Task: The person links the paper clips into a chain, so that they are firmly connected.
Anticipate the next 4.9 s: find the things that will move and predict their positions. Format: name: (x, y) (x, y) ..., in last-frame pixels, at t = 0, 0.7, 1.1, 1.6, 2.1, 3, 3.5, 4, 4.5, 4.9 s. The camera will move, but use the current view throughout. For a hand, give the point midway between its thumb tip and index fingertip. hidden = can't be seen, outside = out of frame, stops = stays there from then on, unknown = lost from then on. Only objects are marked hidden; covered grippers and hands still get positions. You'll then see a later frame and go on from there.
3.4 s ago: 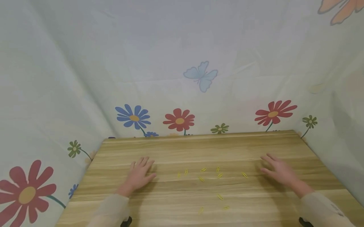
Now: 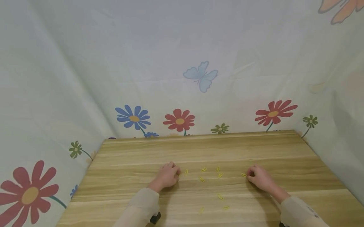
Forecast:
yellow paper clip: (179, 177) (179, 179) (180, 180) (180, 180) (179, 178) (186, 173) (196, 172) (203, 170) (207, 171) (208, 171)
yellow paper clip: (245, 175) (244, 175) (244, 175) (245, 174) (244, 173) (236, 169) (226, 169) (217, 170) (212, 171) (210, 172)
left hand: (176, 174) (175, 177) (175, 176) (174, 177) (174, 175) (181, 170) (190, 169) (197, 169) (201, 167) (201, 167)
right hand: (242, 175) (242, 175) (242, 175) (242, 175) (242, 173) (233, 166) (224, 166) (215, 168) (209, 169) (208, 171)

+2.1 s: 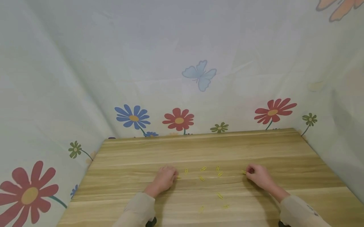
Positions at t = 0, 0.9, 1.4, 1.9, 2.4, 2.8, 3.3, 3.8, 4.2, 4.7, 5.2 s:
yellow paper clip: (179, 177) (186, 172) (196, 171) (202, 169) (207, 170) (207, 170) (206, 170) (204, 170) (204, 171) (204, 174) (206, 177)
yellow paper clip: (243, 172) (235, 168) (226, 167) (217, 169) (211, 170) (210, 171) (209, 171) (210, 170) (210, 171) (208, 171) (208, 173)
left hand: (173, 175) (181, 169) (190, 168) (196, 168) (200, 166) (201, 166) (200, 166) (197, 167) (197, 169) (199, 172) (203, 172)
right hand: (241, 172) (232, 165) (224, 165) (214, 167) (209, 168) (208, 169) (207, 171) (209, 169) (209, 170) (207, 169) (206, 170)

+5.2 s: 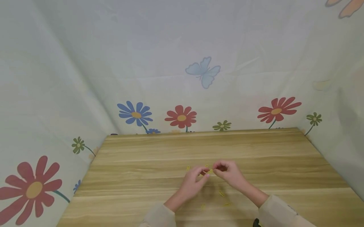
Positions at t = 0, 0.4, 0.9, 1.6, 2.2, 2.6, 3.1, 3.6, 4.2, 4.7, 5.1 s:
yellow paper clip: (208, 175) (209, 175) (210, 177) (204, 178) (201, 178) (201, 179) (201, 179) (201, 180) (202, 180) (205, 180) (207, 181)
yellow paper clip: (210, 172) (211, 173) (211, 174) (206, 176) (203, 176) (203, 177) (203, 178) (203, 178) (204, 178) (206, 178) (208, 179)
yellow paper clip: (222, 194) (222, 194) (222, 194) (222, 194) (222, 194) (222, 194) (221, 193) (221, 192) (220, 188) (217, 182) (214, 178)
left hand: (206, 171) (205, 173) (205, 176) (199, 177) (195, 178) (195, 178) (195, 179) (195, 179) (197, 179) (200, 180) (202, 180)
right hand: (208, 169) (208, 170) (209, 172) (213, 176) (215, 185) (214, 190) (215, 190) (217, 189) (216, 185) (214, 180) (212, 176)

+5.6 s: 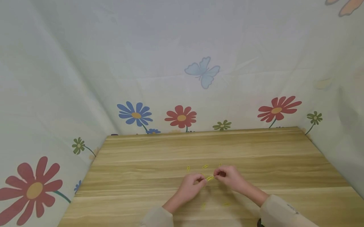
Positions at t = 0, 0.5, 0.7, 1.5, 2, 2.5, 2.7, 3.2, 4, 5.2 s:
yellow paper clip: (209, 179) (209, 178) (208, 179) (208, 180) (209, 180) (209, 181) (210, 181) (210, 183) (201, 179) hidden
yellow paper clip: (212, 177) (212, 177) (211, 177) (213, 177) (211, 177) (210, 178) (211, 179) (211, 181) (202, 178) (197, 179)
left hand: (203, 179) (202, 179) (202, 179) (201, 180) (204, 181) (207, 177) (206, 179) (205, 181) (194, 177) (190, 178)
right hand: (210, 175) (210, 176) (209, 176) (212, 174) (210, 174) (209, 176) (209, 176) (209, 180) (205, 189) (197, 194)

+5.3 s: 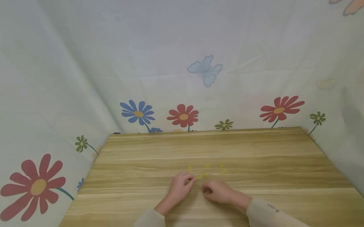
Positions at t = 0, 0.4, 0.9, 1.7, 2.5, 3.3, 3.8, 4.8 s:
yellow paper clip: (198, 178) (199, 178) (200, 178) (200, 179) (206, 183) stops
yellow paper clip: hidden (213, 196) (212, 197) (211, 194) (209, 183) (208, 182) stops
left hand: (192, 177) (193, 177) (193, 178) (194, 179) (200, 182) (200, 182) (199, 181) (202, 183)
right hand: (200, 191) (205, 187) (206, 191) (209, 191) (207, 182) (206, 181) (210, 178) (208, 177)

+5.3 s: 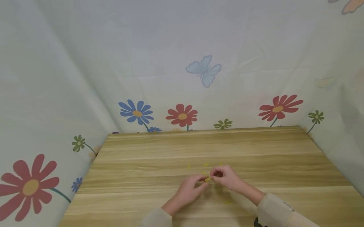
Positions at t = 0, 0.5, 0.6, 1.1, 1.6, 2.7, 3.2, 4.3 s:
yellow paper clip: (228, 202) (228, 202) (228, 202) (228, 202) (228, 202) (227, 203) (225, 202) (222, 191)
right hand: (206, 176) (208, 177) (208, 177) (208, 178) (218, 185) (219, 198) (221, 199) (220, 188)

